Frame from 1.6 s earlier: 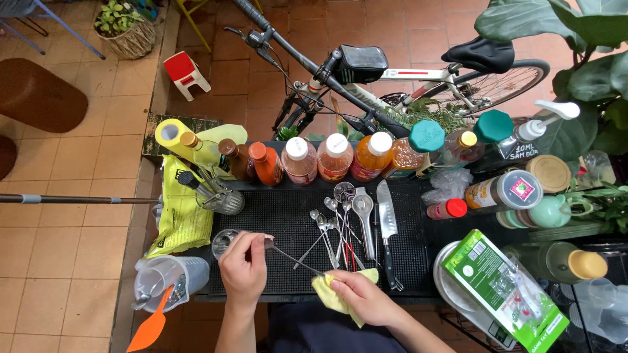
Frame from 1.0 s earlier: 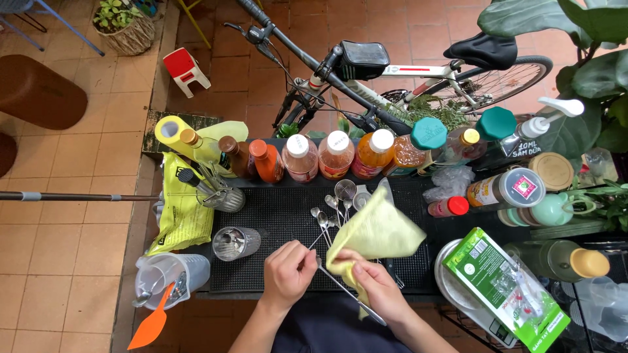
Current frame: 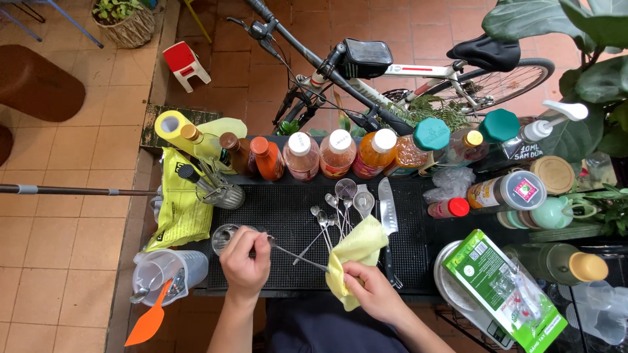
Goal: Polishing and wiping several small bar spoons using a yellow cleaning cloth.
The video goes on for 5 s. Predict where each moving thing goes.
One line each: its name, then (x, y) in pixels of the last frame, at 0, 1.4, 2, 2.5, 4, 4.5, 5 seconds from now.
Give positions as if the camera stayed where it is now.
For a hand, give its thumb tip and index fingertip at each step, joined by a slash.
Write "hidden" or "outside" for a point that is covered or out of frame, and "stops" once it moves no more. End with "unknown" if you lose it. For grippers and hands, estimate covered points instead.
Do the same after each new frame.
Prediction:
yellow cleaning cloth: (355, 253) (360, 258) (360, 266) (351, 262) (396, 236) (398, 226) (407, 233)
long metal bar spoon: (297, 257) (319, 259) (315, 257) (352, 303) (364, 263) (366, 264) (364, 250)
left hand: (264, 231)/(261, 239) (299, 236)/(299, 241) (281, 227)/(278, 233) (327, 252)/(317, 263) (356, 277)/(350, 302) (360, 282)/(353, 308) (348, 260)/(352, 273)
right hand: (342, 279)/(335, 280) (343, 276)/(332, 272) (349, 272)/(344, 282) (335, 275)/(338, 287) (411, 254)/(390, 225) (390, 238)/(389, 230) (406, 232)/(410, 220)

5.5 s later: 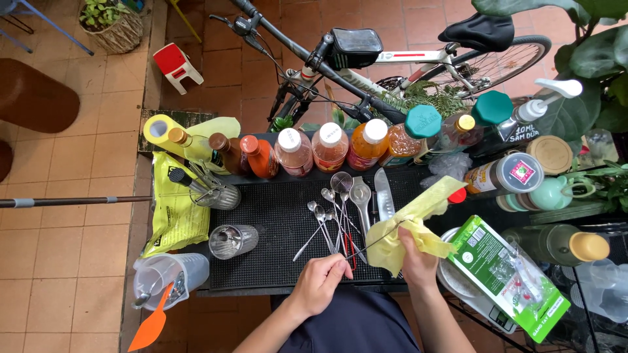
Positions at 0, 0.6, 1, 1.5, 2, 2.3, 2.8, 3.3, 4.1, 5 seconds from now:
yellow cleaning cloth: (408, 226) (375, 234) (404, 219) (411, 216) (416, 228) (421, 224) (421, 224) (419, 238) (371, 242) (354, 259)
long metal bar spoon: (373, 243) (370, 241) (370, 249) (370, 252) (364, 253) (380, 248) (373, 249) (376, 258) (338, 256) (315, 255)
left hand: (345, 262)/(346, 277) (349, 263)/(345, 278) (354, 268)/(346, 281) (351, 271)/(339, 283) (339, 256)/(341, 279) (349, 265)/(350, 279) (348, 262)/(347, 273) (348, 267)/(347, 268) (315, 252)/(312, 259) (290, 236)/(288, 250)
right hand: (405, 231)/(406, 220) (369, 250)/(367, 239) (400, 228)/(398, 216) (400, 227)/(401, 218) (417, 225)/(412, 224) (421, 238)/(417, 223) (468, 235)/(410, 216) (415, 232)/(410, 230) (370, 252)/(379, 261) (349, 277)/(352, 263)

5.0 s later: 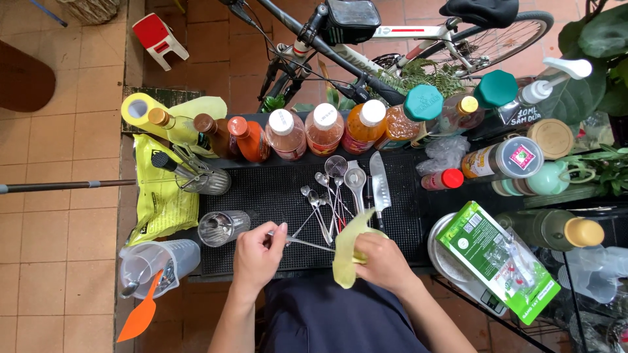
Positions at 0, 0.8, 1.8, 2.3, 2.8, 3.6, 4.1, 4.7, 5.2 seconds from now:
yellow cleaning cloth: (350, 247) (345, 265) (331, 254) (337, 258) (328, 267) (340, 260) (334, 268) (339, 261) (338, 261)
long metal bar spoon: (310, 244) (311, 256) (290, 250) (291, 257) (317, 260) (281, 256) (297, 265) (300, 262) (306, 264)
left hand: (284, 224)/(282, 239) (289, 230)/(286, 248) (264, 232)/(269, 246) (251, 235)/(258, 252) (316, 253)/(309, 263) (242, 235)/(249, 251) (274, 241)/(271, 254) (275, 243)/(271, 255) (280, 240)/(280, 248)
right hand: (345, 266)/(348, 251) (338, 280)/(335, 272) (333, 263)/(326, 264) (342, 260)/(343, 271) (334, 275)/(326, 277) (346, 267)/(335, 270) (332, 277)/(325, 273) (336, 271)/(332, 273) (341, 272)/(330, 271)

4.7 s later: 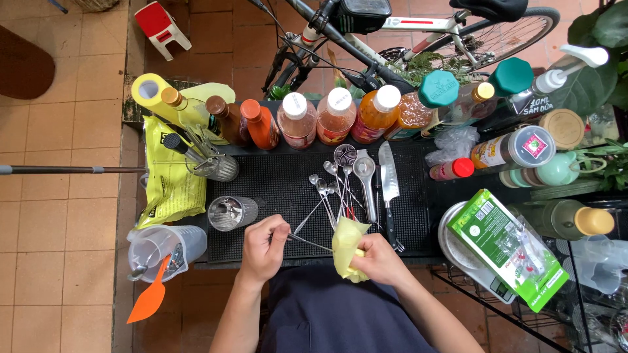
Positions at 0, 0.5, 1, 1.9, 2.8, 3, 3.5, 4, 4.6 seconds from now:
yellow cleaning cloth: (347, 247) (347, 246) (334, 252) (337, 251) (330, 245) (325, 241) (335, 249) stops
long metal bar spoon: (312, 243) (318, 246) (327, 242) (298, 238) (325, 244) (311, 242) (285, 240) (296, 238) (300, 227)
left hand: (288, 224)/(282, 237) (293, 221)/(292, 231) (324, 234)/(319, 239) (276, 215)/(274, 224) (323, 235)/(318, 241) (309, 231)/(300, 240) (254, 217)/(254, 231) (274, 218)/(273, 230) (321, 236)/(319, 234)
right hand: (344, 257)/(340, 259) (350, 257)/(339, 257) (336, 255)/(330, 260) (339, 266)/(336, 264) (330, 251)/(327, 254) (328, 254)/(320, 252) (335, 262)/(330, 259) (337, 262)/(329, 262) (339, 248)/(338, 253)

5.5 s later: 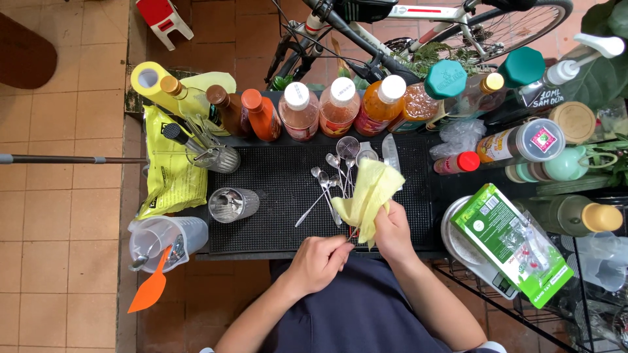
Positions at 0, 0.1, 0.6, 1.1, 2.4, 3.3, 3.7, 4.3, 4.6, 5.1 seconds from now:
yellow cleaning cloth: (370, 196) (375, 195) (349, 220) (337, 252) (362, 223) (386, 220) (381, 220) (365, 203) (347, 247) (363, 254)
long metal bar spoon: (354, 233) (355, 233) (347, 243) (338, 254) (311, 212) (232, 204) hidden hidden hidden hidden
long metal bar spoon: hidden hidden hidden hidden hidden hidden (231, 202) (270, 232) (315, 232) (343, 226)
left hand: (349, 246)/(345, 256) (350, 245)/(342, 258) (342, 246)/(345, 249) (326, 240)/(323, 233) (285, 202)/(286, 210) (232, 195)/(233, 189) (229, 204)/(232, 194) (218, 213)/(217, 214) (312, 216)/(309, 215) (342, 227)/(336, 224)
right hand: (378, 202)/(362, 207) (384, 197)/(367, 203) (363, 229)/(350, 224) (346, 253)/(338, 256) (368, 225)/(360, 221) (407, 213)/(386, 203) (395, 211)/(373, 203) (364, 216)/(357, 208) (356, 224)/(332, 231) (345, 251)/(340, 237)

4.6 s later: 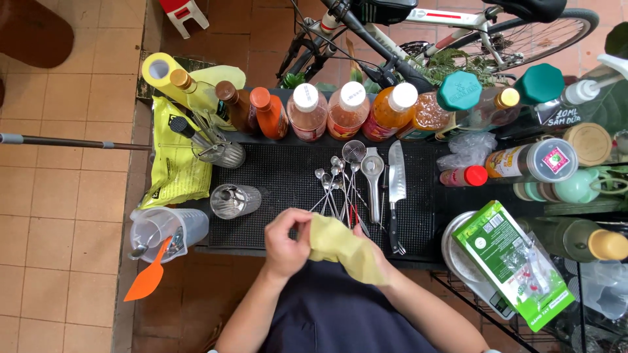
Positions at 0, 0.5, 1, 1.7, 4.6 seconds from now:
yellow cleaning cloth: (345, 249) (361, 258) (353, 244) (322, 241) hidden
long metal bar spoon: (314, 233) (343, 230) (309, 221) (247, 229) (346, 206)
left hand: (311, 218)/(309, 216) (342, 230)/(336, 227) (295, 212)/(291, 211) (240, 227)/(233, 229) (328, 220)/(332, 217)
right hand: (356, 227)/(331, 232) (343, 253)/(339, 238) (344, 242)/(336, 236) (312, 244)/(309, 241) unknown

